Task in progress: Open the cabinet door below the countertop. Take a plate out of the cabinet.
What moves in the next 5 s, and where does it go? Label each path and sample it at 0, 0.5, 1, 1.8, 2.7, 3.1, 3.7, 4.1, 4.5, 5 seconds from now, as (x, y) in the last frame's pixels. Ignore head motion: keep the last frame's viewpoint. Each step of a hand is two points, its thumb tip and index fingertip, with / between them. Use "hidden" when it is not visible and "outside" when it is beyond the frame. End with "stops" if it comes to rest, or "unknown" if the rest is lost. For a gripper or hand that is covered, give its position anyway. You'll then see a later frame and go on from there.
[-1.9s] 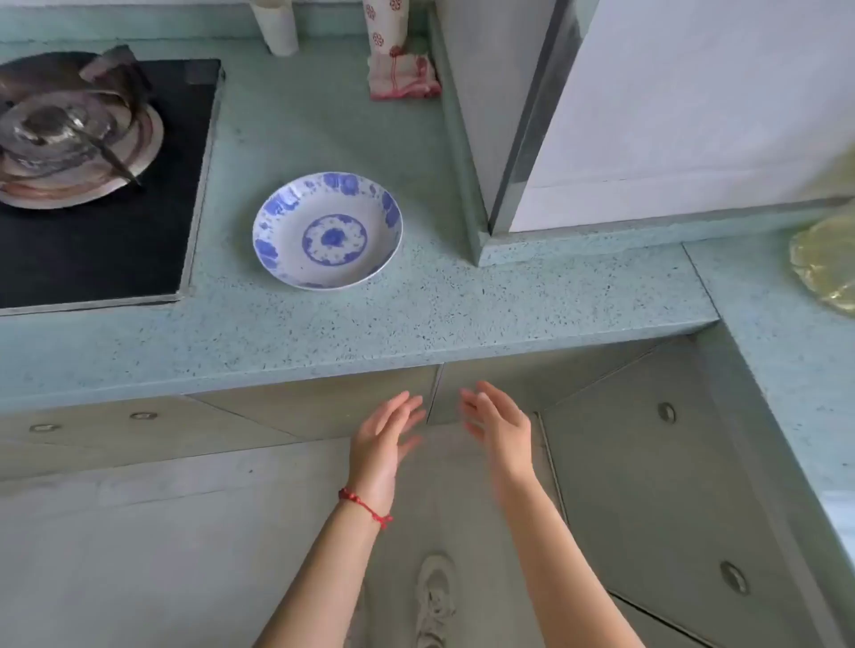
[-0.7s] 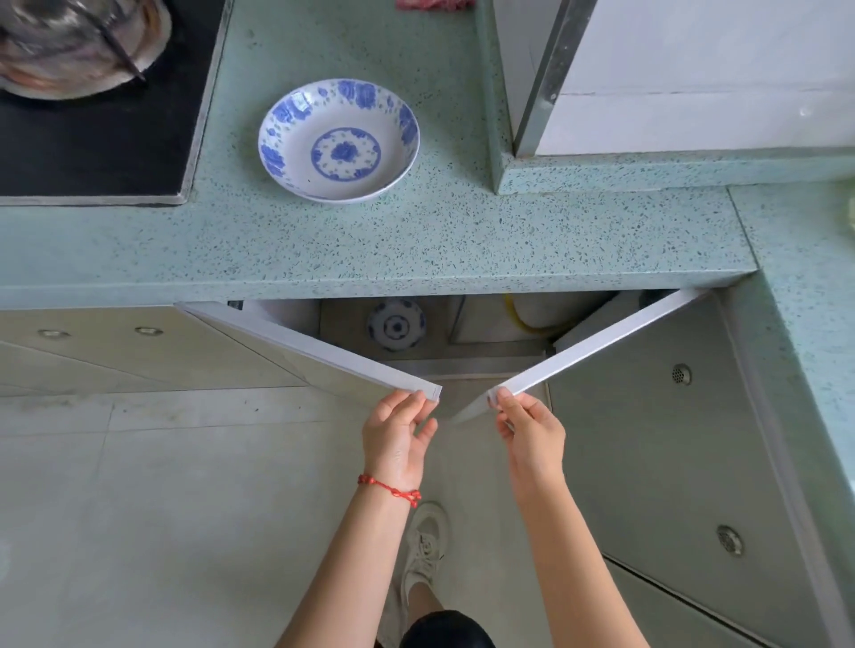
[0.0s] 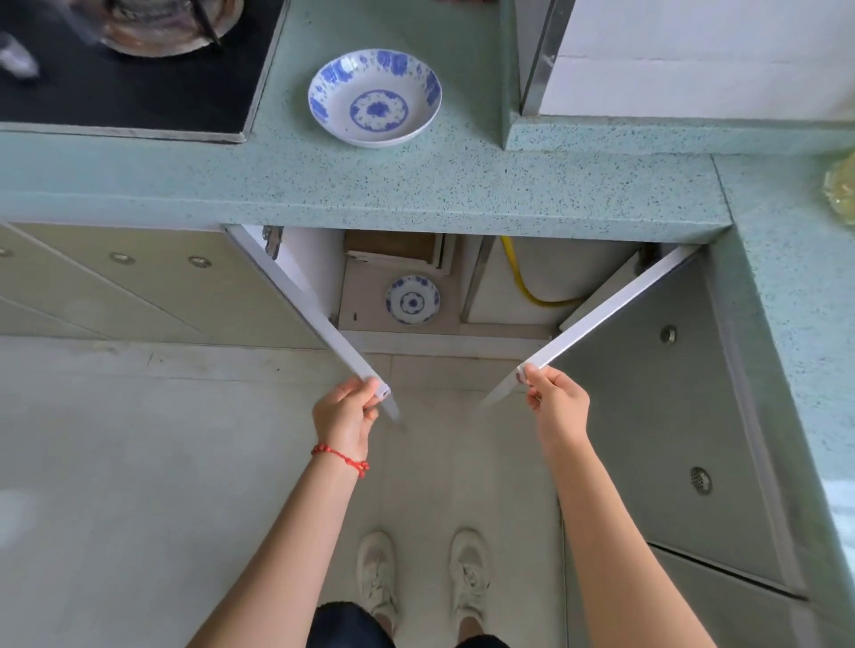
olive cabinet door with silver frame: (318, 323) (316, 359) (281, 375) (237, 367) stops
olive cabinet door with silver frame: (590, 321) (631, 373) (621, 392) (614, 397) stops
blue and white floral plate: (413, 299) (413, 299) (413, 299) (413, 299) (413, 299) (413, 299) (411, 303) (412, 307) (410, 317) (412, 330)
left hand: (377, 380)/(374, 376) (328, 418)/(327, 415) (243, 455)/(240, 435) (361, 437)/(347, 411) (380, 334)/(373, 318) (386, 317)/(381, 303) (388, 302)/(390, 296) (389, 308)/(388, 299) (385, 319)/(385, 306) (382, 332)/(383, 319)
right hand: (522, 368)/(522, 380) (607, 441)/(606, 446) (645, 464)/(644, 455) (492, 426)/(504, 408) (441, 334)/(449, 323) (436, 315)/(442, 304) (433, 299)/(434, 299) (436, 305)/(433, 307) (438, 314)/(432, 310) (445, 327)/(441, 319)

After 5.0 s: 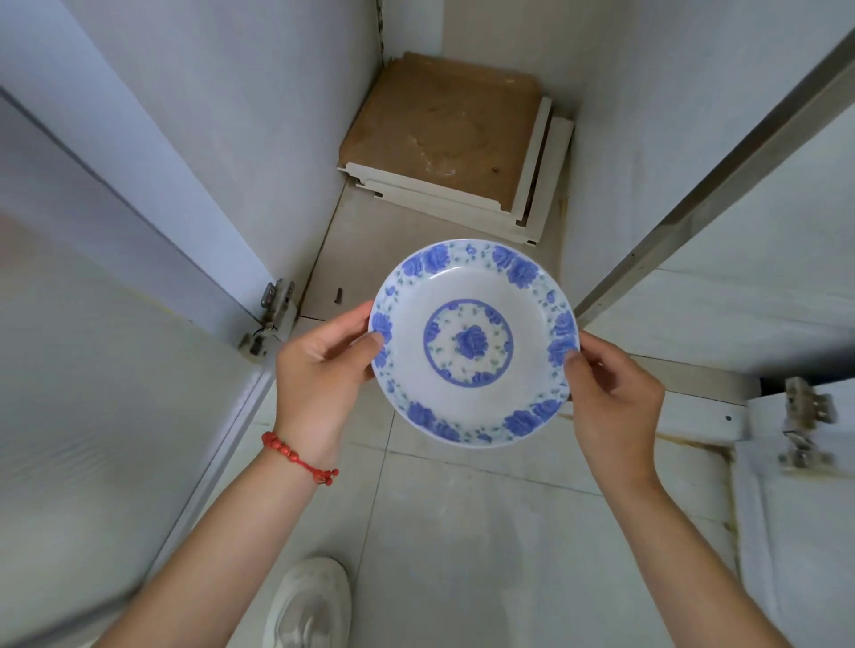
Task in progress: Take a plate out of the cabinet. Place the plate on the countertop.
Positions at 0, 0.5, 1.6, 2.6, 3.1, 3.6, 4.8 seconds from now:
blue and white floral plate: (472, 342) (566, 385) hidden hidden hidden hidden hidden
left hand: (382, 335)/(390, 296) (241, 383)/(240, 251) unknown
right hand: (568, 350)/(561, 324) outside unknown

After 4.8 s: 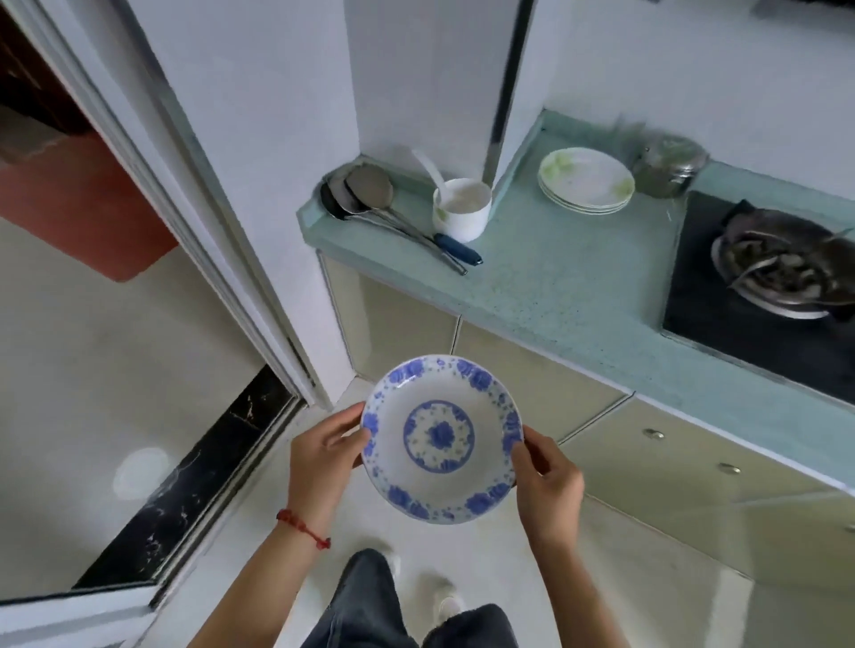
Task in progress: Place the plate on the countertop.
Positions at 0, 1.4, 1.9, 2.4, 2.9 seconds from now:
blue and white floral plate: (441, 438) (587, 264) (582, 250) stops
left hand: (375, 429)/(379, 401) (544, 251)/(554, 230) (543, 240)/(551, 224) (541, 240)/(543, 227) (547, 231)/(544, 225)
right hand: (514, 444)/(506, 426) (636, 282)/(633, 271) (628, 265)/(626, 260) (627, 261)/(626, 259) (626, 258)/(633, 257)

